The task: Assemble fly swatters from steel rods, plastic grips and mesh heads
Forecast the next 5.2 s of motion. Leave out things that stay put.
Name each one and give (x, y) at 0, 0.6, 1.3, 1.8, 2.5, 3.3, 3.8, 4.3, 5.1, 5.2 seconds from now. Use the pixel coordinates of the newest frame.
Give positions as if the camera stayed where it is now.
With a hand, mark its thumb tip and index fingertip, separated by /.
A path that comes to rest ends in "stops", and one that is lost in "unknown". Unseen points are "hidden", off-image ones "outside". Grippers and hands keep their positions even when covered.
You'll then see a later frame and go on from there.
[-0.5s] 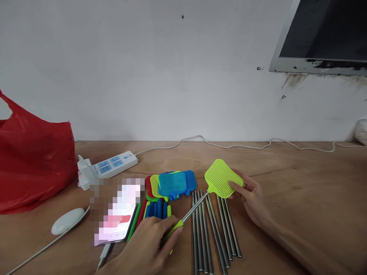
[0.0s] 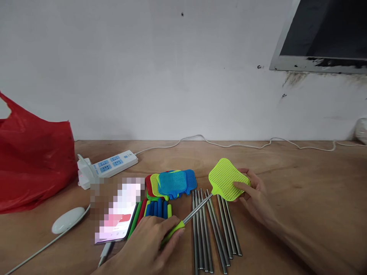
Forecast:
lime green fly swatter: (202, 204) (203, 209) (202, 213) (202, 211) (201, 200) (246, 202) (244, 207) (246, 211) stops
left hand: (182, 229)/(176, 244) (181, 232)/(171, 249) (182, 233)/(171, 251) (180, 235)/(170, 253) (183, 231)/(179, 244) (179, 223)/(179, 238) (176, 220)/(180, 230) (171, 220)/(169, 228) (179, 229)/(167, 241) (179, 230)/(168, 242)
right hand: (233, 181)/(236, 173) (229, 181)/(225, 179) (226, 186)/(224, 185) (230, 179)/(227, 184) (223, 200)/(215, 199) (234, 180)/(238, 191) (233, 188)/(235, 191) (229, 197)/(234, 203) (226, 206)/(232, 213) (224, 207)/(231, 216)

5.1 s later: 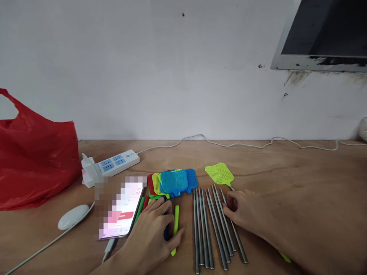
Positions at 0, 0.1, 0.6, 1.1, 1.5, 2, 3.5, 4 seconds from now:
lime green plastic grip: (175, 229) (176, 229) (179, 227) (181, 227) (183, 226) (185, 221) (205, 228) (206, 228)
steel rod: (233, 225) (232, 227) (234, 229) (238, 227) (221, 192) (218, 194) (224, 197) (225, 196)
blue mesh head: (174, 182) (174, 182) (174, 182) (174, 182) (174, 182) (174, 182) (184, 186) (179, 186)
left hand: (180, 227)/(169, 238) (180, 227)/(170, 238) (173, 233)/(174, 235) (175, 235)/(176, 237) (178, 234)/(178, 236) (181, 227)/(182, 230) (180, 216)/(178, 188) (178, 209)/(171, 189)
right hand: (227, 204)/(232, 212) (225, 206)/(231, 214) (225, 208)/(228, 210) (228, 201)/(234, 206) (231, 181)/(232, 185) (231, 182)/(230, 186) (226, 185)/(222, 192) (228, 183)/(223, 191)

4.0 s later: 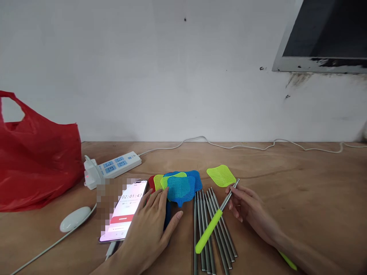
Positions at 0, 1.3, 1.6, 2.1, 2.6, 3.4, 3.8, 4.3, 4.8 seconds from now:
lime green plastic grip: (209, 231) (215, 238) (227, 246) (270, 247) (270, 247) (270, 255) (269, 253) (270, 252) (272, 260)
steel rod: (228, 199) (228, 201) (232, 202) (243, 203) (242, 204) (224, 232) (224, 228) (225, 227) (229, 235)
lime green mesh head: (174, 182) (169, 187) (168, 193) (172, 201) (174, 203) (177, 209) (177, 204) (174, 203) (176, 211)
blue mesh head: (181, 189) (193, 186) stops
left hand: (180, 212)/(173, 191) (179, 213)/(169, 194) (177, 213)/(177, 196) (181, 217)/(175, 195) (181, 217)/(172, 191) (185, 225)/(176, 194) (188, 227)/(173, 186) (169, 198)/(169, 175) (175, 206)/(169, 183)
right hand: (230, 186)/(226, 193) (231, 186)/(225, 194) (230, 185)/(228, 197) (231, 183)/(234, 198) (230, 184)/(232, 200) (224, 234)/(222, 229) (220, 233)/(224, 227) (219, 230)/(224, 226) (219, 243)/(225, 233)

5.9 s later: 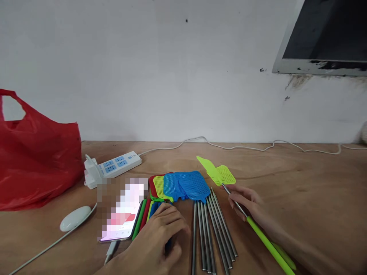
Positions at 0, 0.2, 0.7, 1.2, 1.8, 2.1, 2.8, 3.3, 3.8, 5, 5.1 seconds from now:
lime green plastic grip: (270, 246) (269, 246) (271, 246) (221, 250) (179, 255) (178, 259) (177, 268) hidden hidden (173, 248) (171, 247)
steel rod: (237, 204) (237, 204) (239, 207) (231, 207) (207, 228) (209, 232) (209, 226) (215, 217) (212, 229) (213, 220) (213, 218)
lime green mesh head: (210, 170) (210, 171) (209, 172) (242, 164) (248, 196) (247, 198) (247, 193) (262, 173) (257, 197) (266, 183) (268, 183)
left hand: (175, 246)/(192, 242) (181, 249)/(202, 242) (187, 254)/(212, 236) (189, 235)/(198, 235) (193, 243)/(195, 238) (198, 249)/(197, 251) (203, 243)/(199, 253) (201, 241)/(190, 255) (211, 245)/(199, 265) (188, 241)/(185, 253) (187, 239)/(183, 256)
right hand: (227, 192)/(224, 191) (227, 192)/(223, 188) (225, 189)/(225, 191) (235, 188)/(234, 191) (221, 211)/(217, 211) (220, 216)/(217, 218) (220, 213)/(213, 212) (238, 190)/(238, 191) (219, 217)/(218, 220) (247, 189)/(240, 193) (253, 185)/(242, 190)

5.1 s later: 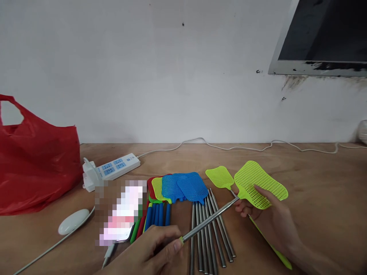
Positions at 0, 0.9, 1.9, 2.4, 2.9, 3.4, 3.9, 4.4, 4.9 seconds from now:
lime green plastic grip: (167, 249) (173, 239) (268, 242) (271, 250) stops
steel rod: (209, 220) (202, 219) (240, 205) stops
lime green mesh head: (260, 185) (242, 194) (224, 173) (223, 177) stops
steel rod: (192, 239) (192, 239) (192, 239) (192, 239) (192, 239) (189, 239) (183, 237) (183, 232) (198, 225)
left hand: (184, 241)/(180, 258) (194, 225)/(190, 250) (169, 207)/(165, 213) (171, 219)/(164, 224) (177, 233)/(178, 227) (182, 263)/(198, 251) (178, 258)/(181, 258) (172, 248)/(170, 257) (184, 237)/(176, 246)
right hand: (249, 186)/(238, 191) (222, 203)/(212, 206) (232, 187)/(243, 197) (217, 190)/(223, 197) (208, 211)/(197, 203) (212, 207)/(198, 202) (213, 205)/(200, 203) (213, 199)/(205, 196) (207, 210)/(203, 217)

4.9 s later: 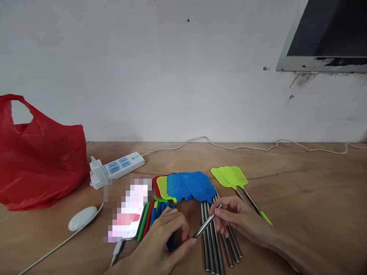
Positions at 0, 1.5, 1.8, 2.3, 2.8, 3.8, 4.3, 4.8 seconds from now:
steel rod: (205, 225) (216, 225) (218, 218) (218, 204) (219, 198) (211, 202) (210, 207) (208, 211)
blue plastic grip: (172, 227) (174, 229) (183, 234) (188, 228) (179, 221) (176, 220) (176, 225) (176, 228)
left hand: (191, 236)/(184, 245) (178, 223)/(168, 229) (183, 237)/(177, 241) (191, 231)/(190, 230) (186, 222)/(184, 225) (183, 221)/(183, 227) (184, 225)/(185, 230) (186, 228)/(187, 234)
right hand: (214, 209)/(210, 216) (225, 184)/(223, 196) (229, 181)/(225, 193) (235, 178)/(230, 187) (239, 177)/(235, 184) (229, 187)/(222, 190) (222, 197)/(222, 201) (216, 203)/(218, 207)

